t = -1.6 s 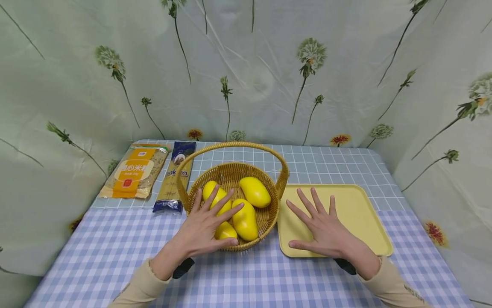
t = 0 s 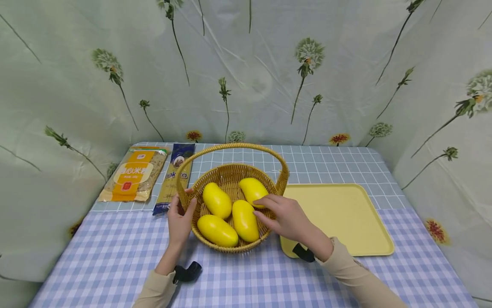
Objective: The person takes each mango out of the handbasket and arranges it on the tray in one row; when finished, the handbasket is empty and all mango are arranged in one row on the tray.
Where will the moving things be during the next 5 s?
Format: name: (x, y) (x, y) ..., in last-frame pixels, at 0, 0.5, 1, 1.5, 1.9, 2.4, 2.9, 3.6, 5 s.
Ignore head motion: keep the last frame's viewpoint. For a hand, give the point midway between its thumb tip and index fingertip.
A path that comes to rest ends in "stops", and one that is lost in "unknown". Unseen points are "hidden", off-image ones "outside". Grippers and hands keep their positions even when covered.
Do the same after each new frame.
yellow mango: (245, 221) (245, 221) (245, 221) (245, 221) (244, 221) (245, 221) (247, 219) (248, 216) (256, 207)
right hand: (252, 212) (243, 205) (239, 209) (235, 210) (233, 211) (233, 212) (235, 212) (236, 208) (251, 202)

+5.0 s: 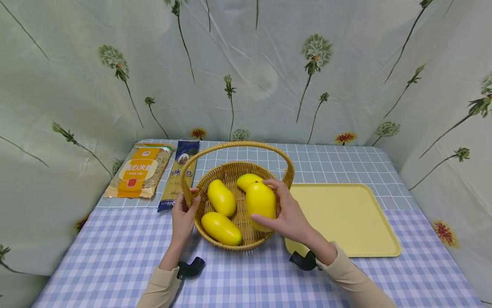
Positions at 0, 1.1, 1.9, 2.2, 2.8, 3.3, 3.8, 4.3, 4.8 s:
yellow mango: (261, 206) (312, 204) (307, 211) stops
right hand: (256, 201) (312, 201) (303, 202) (299, 203) (297, 202) (297, 200) (300, 199) (308, 200) (303, 203)

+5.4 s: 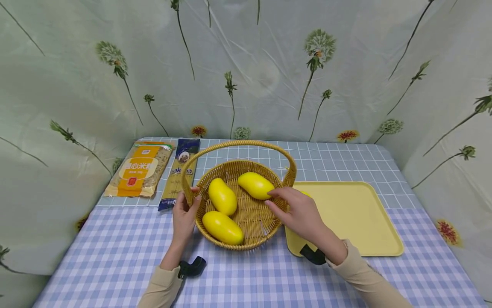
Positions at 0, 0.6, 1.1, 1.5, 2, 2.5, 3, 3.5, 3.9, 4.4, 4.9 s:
yellow mango: (256, 186) (256, 186) (256, 186) (255, 186) (253, 187) (252, 189) (252, 189) (250, 190) (249, 187) (256, 195) (286, 205)
right hand: (265, 201) (246, 186) (244, 184) (244, 184) (245, 184) (244, 186) (243, 187) (241, 187) (241, 184) (249, 192) (284, 205)

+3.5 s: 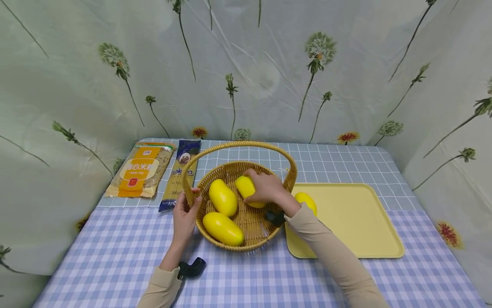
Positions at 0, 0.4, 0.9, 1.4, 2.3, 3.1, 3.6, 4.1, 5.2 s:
yellow mango: (251, 191) (249, 188) (256, 195) (286, 205) (330, 203) (333, 211) stops
right hand: (241, 188) (241, 185) (250, 193) (284, 206) (331, 201) (333, 205) (331, 208) (333, 208) (327, 202)

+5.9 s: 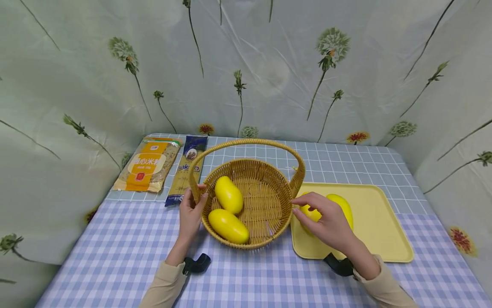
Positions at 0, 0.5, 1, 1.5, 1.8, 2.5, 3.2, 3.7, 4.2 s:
yellow mango: (229, 195) (229, 195) (229, 195) (229, 195) (229, 195) (229, 196) (241, 195) (245, 196) (245, 193)
right hand: (291, 210) (254, 204) (235, 192) (226, 189) (224, 189) (223, 189) (232, 188) (236, 189) (237, 186)

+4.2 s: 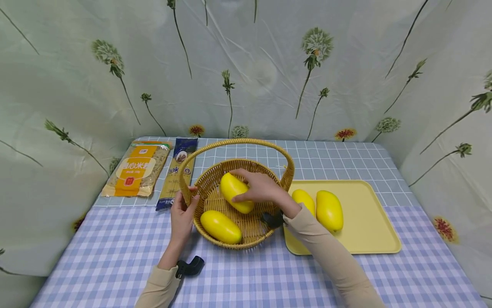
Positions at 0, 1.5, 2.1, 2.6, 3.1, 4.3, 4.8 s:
yellow mango: (237, 193) (256, 200) (294, 203) (330, 201) (357, 195) (353, 205) (352, 207)
right hand: (228, 187) (255, 196) (299, 201) (338, 194) (362, 190) (356, 198) (354, 201)

